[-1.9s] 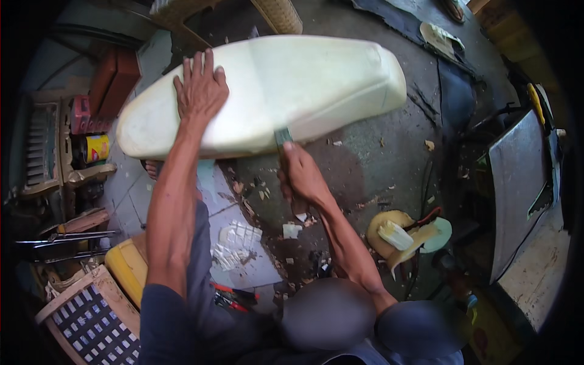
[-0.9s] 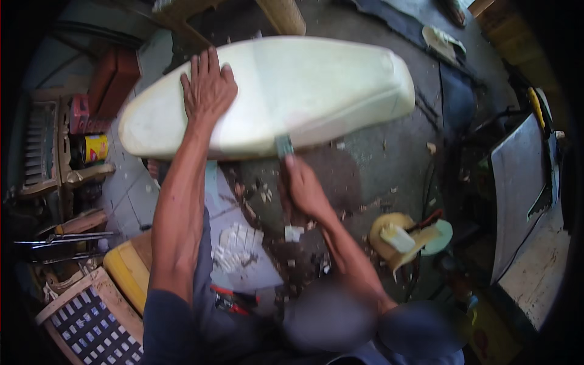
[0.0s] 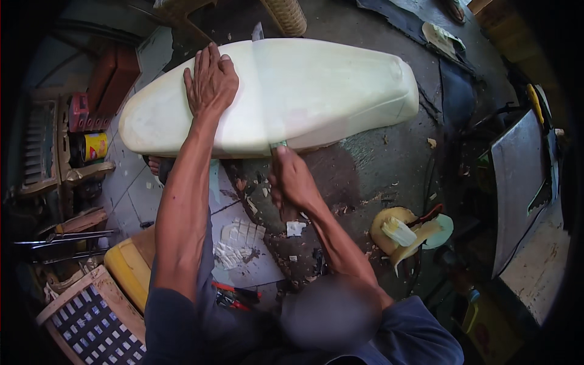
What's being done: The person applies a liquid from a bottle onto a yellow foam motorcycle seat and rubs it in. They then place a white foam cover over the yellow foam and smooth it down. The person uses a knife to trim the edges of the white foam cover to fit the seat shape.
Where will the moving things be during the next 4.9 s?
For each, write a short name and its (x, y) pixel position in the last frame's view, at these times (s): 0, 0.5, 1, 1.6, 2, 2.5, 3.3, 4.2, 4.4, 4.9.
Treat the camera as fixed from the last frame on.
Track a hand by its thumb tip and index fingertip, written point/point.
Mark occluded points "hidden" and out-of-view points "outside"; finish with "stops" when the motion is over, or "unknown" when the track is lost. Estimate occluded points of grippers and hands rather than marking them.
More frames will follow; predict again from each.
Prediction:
white foam motorcycle seat: (269, 98) (267, 94) (266, 93) (270, 97) (268, 93) (271, 93) hidden (268, 94) (283, 88) (314, 95)
long knife: (278, 145) (277, 144) (273, 143) (271, 150) (262, 143) (262, 144) (253, 138) (227, 123) (210, 144) (427, 245)
left hand: (224, 61)/(210, 47) (220, 54)/(210, 43) (216, 53)/(205, 44) (197, 56)/(195, 43) (193, 54)/(190, 40) (191, 62)/(189, 46) unknown
right hand: (280, 153)/(270, 167) (283, 155)/(275, 170) (280, 154)/(272, 171) (271, 160)/(265, 178) (267, 150)/(258, 167) (268, 152)/(258, 168) (265, 147)/(254, 170) (242, 140)/(233, 164) (249, 203)/(251, 203) (401, 280)/(414, 272)

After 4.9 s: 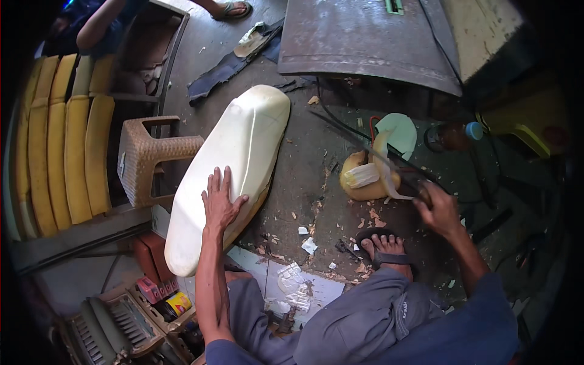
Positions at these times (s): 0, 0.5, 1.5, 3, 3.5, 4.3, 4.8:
white foam motorcycle seat: (230, 173) (226, 173) (228, 183) (214, 190) (243, 217) (238, 208) (260, 202)
long knife: (383, 158) (404, 148) (402, 135) stops
white foam offcut slab: (228, 151) (228, 151) (382, 200) (457, 238) stops
left hand: (243, 198)/(223, 169) (228, 216)/(229, 178) (213, 257)/(224, 257) (219, 255)/(224, 252) (279, 271)/(279, 266) (257, 242)/(258, 241) (286, 234)/(264, 229)
right hand: (416, 200)/(420, 182) (426, 200)/(435, 178) (398, 183)/(396, 164) (410, 208)/(394, 178) (216, 220)/(196, 194) (292, 185)/(290, 164) (325, 244)/(340, 220)

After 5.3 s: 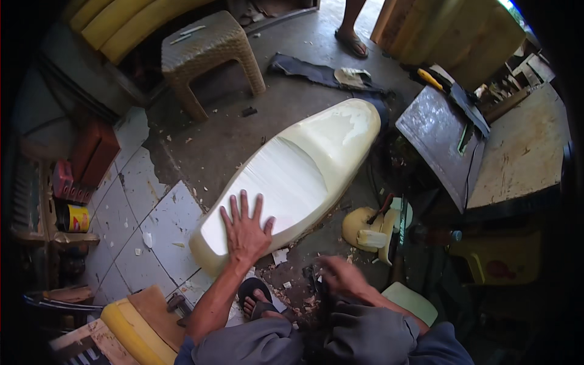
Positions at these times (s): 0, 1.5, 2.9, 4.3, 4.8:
white foam motorcycle seat: (290, 182) (292, 164) stops
long knife: (401, 233) (317, 173) (308, 168) (311, 177) (307, 185)
left hand: (271, 219)/(259, 195) (256, 173)/(245, 153) (255, 163)/(243, 146) stops
right hand: (324, 275)/(328, 258) (341, 226)/(340, 199) (331, 214)/(330, 187) (337, 230)/(335, 199) (333, 235)/(329, 206)

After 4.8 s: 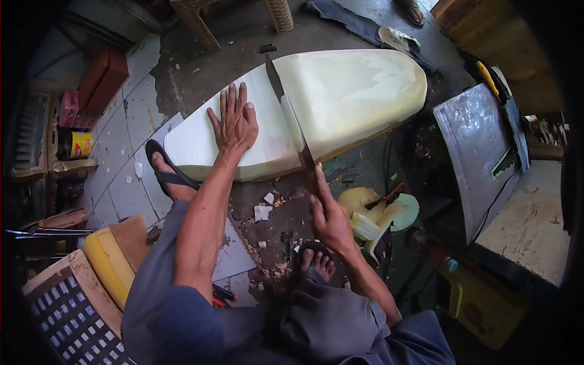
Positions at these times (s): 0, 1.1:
long knife: (302, 146) (287, 171)
left hand: (248, 108)/(240, 87) (233, 101)/(219, 84)
right hand: (317, 210)/(322, 176) (303, 226)/(308, 194)

